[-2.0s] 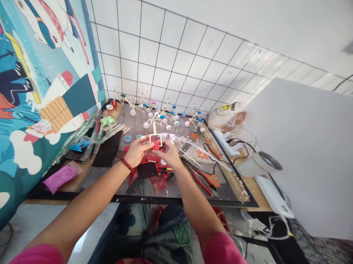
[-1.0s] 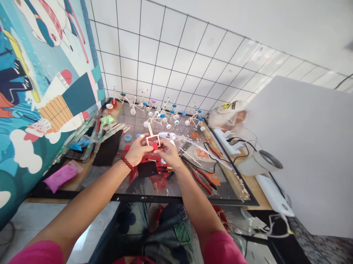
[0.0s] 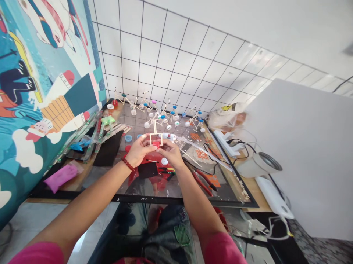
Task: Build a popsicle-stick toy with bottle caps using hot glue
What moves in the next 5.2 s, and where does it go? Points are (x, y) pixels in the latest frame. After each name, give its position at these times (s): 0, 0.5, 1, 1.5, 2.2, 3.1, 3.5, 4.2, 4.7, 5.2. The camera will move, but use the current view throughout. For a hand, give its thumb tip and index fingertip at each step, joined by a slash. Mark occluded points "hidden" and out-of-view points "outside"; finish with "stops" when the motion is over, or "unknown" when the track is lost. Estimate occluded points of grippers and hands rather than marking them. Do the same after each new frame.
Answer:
popsicle-stick fork with red cap wheel: (156, 139) (153, 141) (157, 138) (154, 139) (158, 140) (157, 139) (158, 141) (157, 142) (157, 144) (158, 148)
left hand: (158, 148)/(153, 135) (157, 151)/(154, 139) (157, 151)/(155, 135) (158, 148)/(156, 137) (158, 148)/(155, 136) (156, 145)/(154, 134) (157, 142)/(155, 136) (160, 146)/(158, 140) (158, 142)/(157, 140) (159, 143)/(159, 149)
right hand: (155, 150)/(157, 142) (155, 151)/(154, 144) (156, 149)/(157, 141) (153, 152)/(155, 142) (155, 151)/(157, 145) (162, 142)/(161, 146) (164, 139)/(160, 139) (161, 140)/(160, 145) (163, 140)/(161, 141) (161, 142)/(161, 145)

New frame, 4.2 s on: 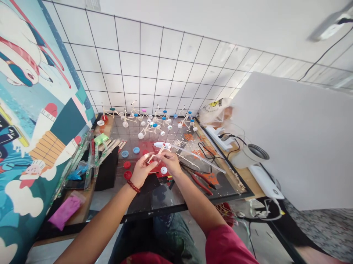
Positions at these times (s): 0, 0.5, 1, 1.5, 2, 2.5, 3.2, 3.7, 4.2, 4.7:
popsicle-stick fork with red cap wheel: (154, 157) (154, 158) (156, 162) (156, 163) (155, 163) (156, 164) (152, 174) (153, 175) (153, 161) (154, 164)
left hand: (157, 161)/(154, 154) (154, 158)/(153, 153) (155, 158)/(157, 163) (156, 159)/(157, 164) (155, 158)/(157, 163) (154, 158)/(157, 163) (156, 161)/(155, 161) (154, 158)/(152, 160) (151, 155)/(152, 155) (155, 160)/(153, 157)
right hand: (157, 155)/(157, 159) (159, 154)/(158, 155) (157, 157)/(158, 159) (156, 157)/(157, 160) (157, 154)/(157, 159) (155, 158)/(158, 162) (151, 168)/(156, 169) (149, 169)/(152, 169) (152, 161)/(151, 157) (156, 155)/(155, 158)

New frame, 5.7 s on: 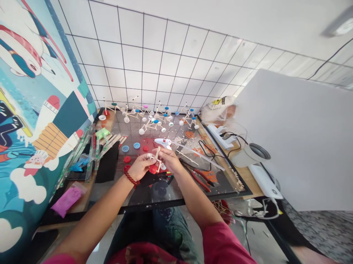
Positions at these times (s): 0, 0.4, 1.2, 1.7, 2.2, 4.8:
popsicle-stick fork with red cap wheel: (155, 162) (156, 157) (154, 157) (152, 155) (152, 157) (143, 155)
left hand: (157, 160)/(156, 160) (154, 155)/(156, 151) (158, 162)/(152, 145) (159, 161)/(155, 154) (158, 162)/(157, 150) (141, 146)/(143, 147)
right hand: (159, 153)/(154, 152) (160, 151)/(161, 153) (160, 149)/(159, 152) (160, 150)/(158, 145) (156, 152)/(154, 151) unknown

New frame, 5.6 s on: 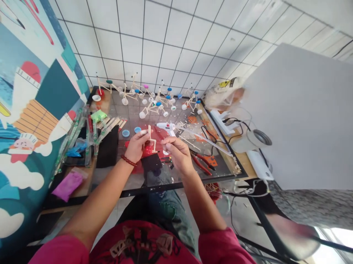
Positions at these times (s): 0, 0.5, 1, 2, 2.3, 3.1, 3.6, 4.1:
left hand: (152, 134)/(150, 132) (153, 134)/(154, 133) (156, 137)/(154, 136) (153, 135)/(151, 132) (151, 133)/(152, 132) (153, 134)/(153, 135) (154, 137)/(153, 132) (161, 145)/(161, 134)
right hand: (165, 145)/(160, 144) (156, 132)/(154, 136) (156, 132)/(155, 137) (153, 137)/(153, 140) (153, 137)/(154, 141) (159, 132)/(156, 135) (161, 131)/(157, 134) (158, 136)/(158, 136)

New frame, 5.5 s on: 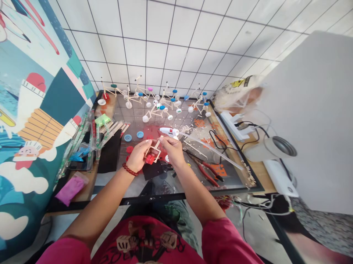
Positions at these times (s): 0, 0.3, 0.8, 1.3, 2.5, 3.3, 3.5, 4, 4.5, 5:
popsicle-stick fork with red cap wheel: (153, 153) (154, 153) (154, 150) (152, 151) (139, 141) (116, 134) (115, 135) (110, 133) (113, 133) (117, 135)
stick tricycle with white wheels and blue seat: (135, 98) (135, 98) (135, 98) (135, 98) (135, 98) (131, 98) (132, 99) (123, 119) (121, 123) (119, 125)
left hand: (155, 142)/(158, 143) (156, 144)/(157, 141) (157, 145)/(154, 140) (148, 138)/(153, 140) (142, 136)/(139, 135) (107, 129)/(112, 128) (108, 129)/(111, 128) (105, 127)/(105, 125) (108, 128)/(107, 124) (113, 128)/(114, 125)
right hand: (160, 138)/(158, 142) (161, 138)/(158, 142) (163, 136)/(160, 142) (159, 139)/(155, 140) (152, 148)/(152, 151) (126, 105)/(128, 105) (127, 103)/(127, 105) (125, 123)/(125, 128) (127, 130)/(127, 134) (127, 132)/(126, 136)

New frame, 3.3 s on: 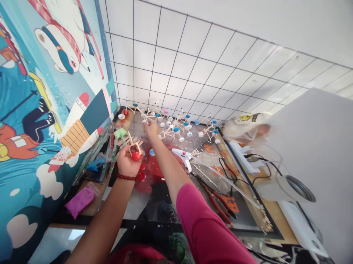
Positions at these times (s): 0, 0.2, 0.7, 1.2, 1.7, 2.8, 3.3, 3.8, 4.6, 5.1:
stick tricycle with white wheels and blue seat: (151, 117) (151, 118) (145, 137) (145, 141) (144, 143) (150, 117) stops
left hand: (128, 144)/(132, 143) (130, 143)/(132, 143) (131, 142)/(130, 140) (133, 144)/(132, 140) (137, 145)/(137, 142) (125, 145)/(124, 141) (128, 146)/(128, 142) (137, 147)/(137, 144) (129, 148)/(130, 145) (130, 149)/(131, 145)
right hand: (144, 123)/(146, 122) (145, 121)/(144, 122) (145, 140)/(143, 144) (147, 147)/(145, 151) (147, 149)/(145, 153) (150, 121)/(147, 122) (143, 122)/(142, 123) (152, 146)/(147, 145) (143, 122)/(143, 121) (146, 124)/(144, 123)

